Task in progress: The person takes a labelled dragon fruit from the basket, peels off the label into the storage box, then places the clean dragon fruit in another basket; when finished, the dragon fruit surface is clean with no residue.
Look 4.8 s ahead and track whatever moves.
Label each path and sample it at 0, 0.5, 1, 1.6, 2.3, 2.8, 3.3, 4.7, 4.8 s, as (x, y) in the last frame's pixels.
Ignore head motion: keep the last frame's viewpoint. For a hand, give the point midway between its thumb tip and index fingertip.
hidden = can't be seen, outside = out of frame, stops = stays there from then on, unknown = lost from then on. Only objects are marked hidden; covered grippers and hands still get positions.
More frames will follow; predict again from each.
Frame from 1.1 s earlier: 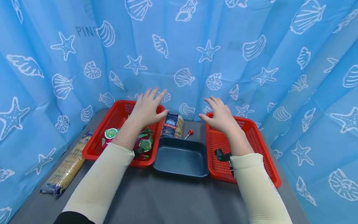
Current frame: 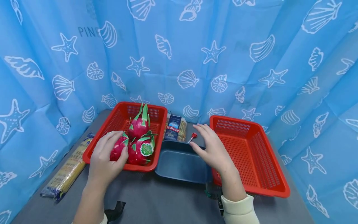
pink dragon fruit: (140, 152) (140, 152) (140, 152) (140, 152) (134, 150) (135, 147) (134, 147) (148, 140) (154, 145)
round green and white label: (147, 149) (147, 149) (147, 149) (147, 149) (143, 151) (137, 149) (133, 150) (154, 138) (161, 142)
left hand: (129, 141) (92, 150) (93, 151) stops
right hand: (194, 136) (178, 141) (163, 142) (155, 141) (153, 147) (151, 144) (148, 145) (174, 144) (179, 149)

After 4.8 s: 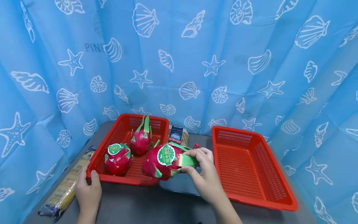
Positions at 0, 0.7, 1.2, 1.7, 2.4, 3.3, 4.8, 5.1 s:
pink dragon fruit: (164, 162) (180, 208) (179, 216) (179, 212) (180, 211) (180, 210) stops
round green and white label: (166, 155) (186, 203) (181, 212) (185, 207) (185, 206) (186, 206) (186, 204) (187, 202)
left hand: (94, 165) (95, 164) (94, 165) (94, 165) (112, 171) (183, 208) (183, 206) (183, 205)
right hand: (184, 162) (205, 211) (198, 220) (198, 217) (199, 216) (198, 214) (192, 197) (191, 197)

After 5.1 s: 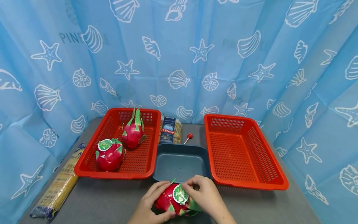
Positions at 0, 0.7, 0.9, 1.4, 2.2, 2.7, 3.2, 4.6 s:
round green and white label: (181, 194) (180, 181) (180, 170) (170, 150) (164, 164) (164, 170) stops
right hand: (185, 188) (187, 175) (188, 168) (177, 145) (170, 161) (170, 166) (169, 158) (255, 141)

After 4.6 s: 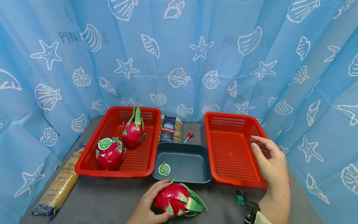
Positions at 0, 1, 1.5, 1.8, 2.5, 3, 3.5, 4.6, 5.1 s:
pink dragon fruit: (175, 199) (174, 203) (180, 202) (186, 188) (222, 151) (239, 158) (242, 167) (235, 168) (235, 168)
left hand: (176, 195) (177, 199) (176, 199) (183, 185) (223, 147) (244, 154) (247, 166) (243, 156) (195, 144)
right hand: (255, 141) (279, 160) stops

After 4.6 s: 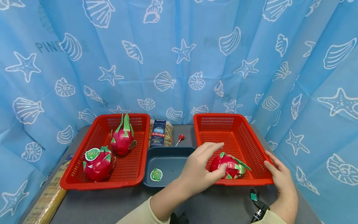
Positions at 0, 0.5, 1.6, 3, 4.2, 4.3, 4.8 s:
left hand: (229, 154) (180, 147) (59, 145) (74, 158) stops
right hand: (269, 156) (269, 156) (269, 155) (265, 140) (144, 140) (135, 143) (109, 163)

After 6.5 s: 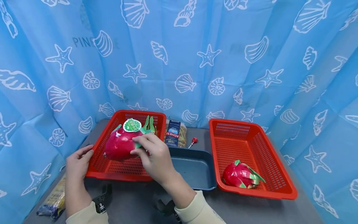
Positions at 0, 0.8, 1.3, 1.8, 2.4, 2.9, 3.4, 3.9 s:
pink dragon fruit: (123, 143) (174, 179) (185, 199) (190, 209) (189, 206) stops
left hand: (95, 148) (96, 148) (96, 148) (97, 148) (89, 139) (148, 155) (183, 196) (194, 205)
right hand: (133, 146) (185, 190) (190, 217) outside (193, 220) stops

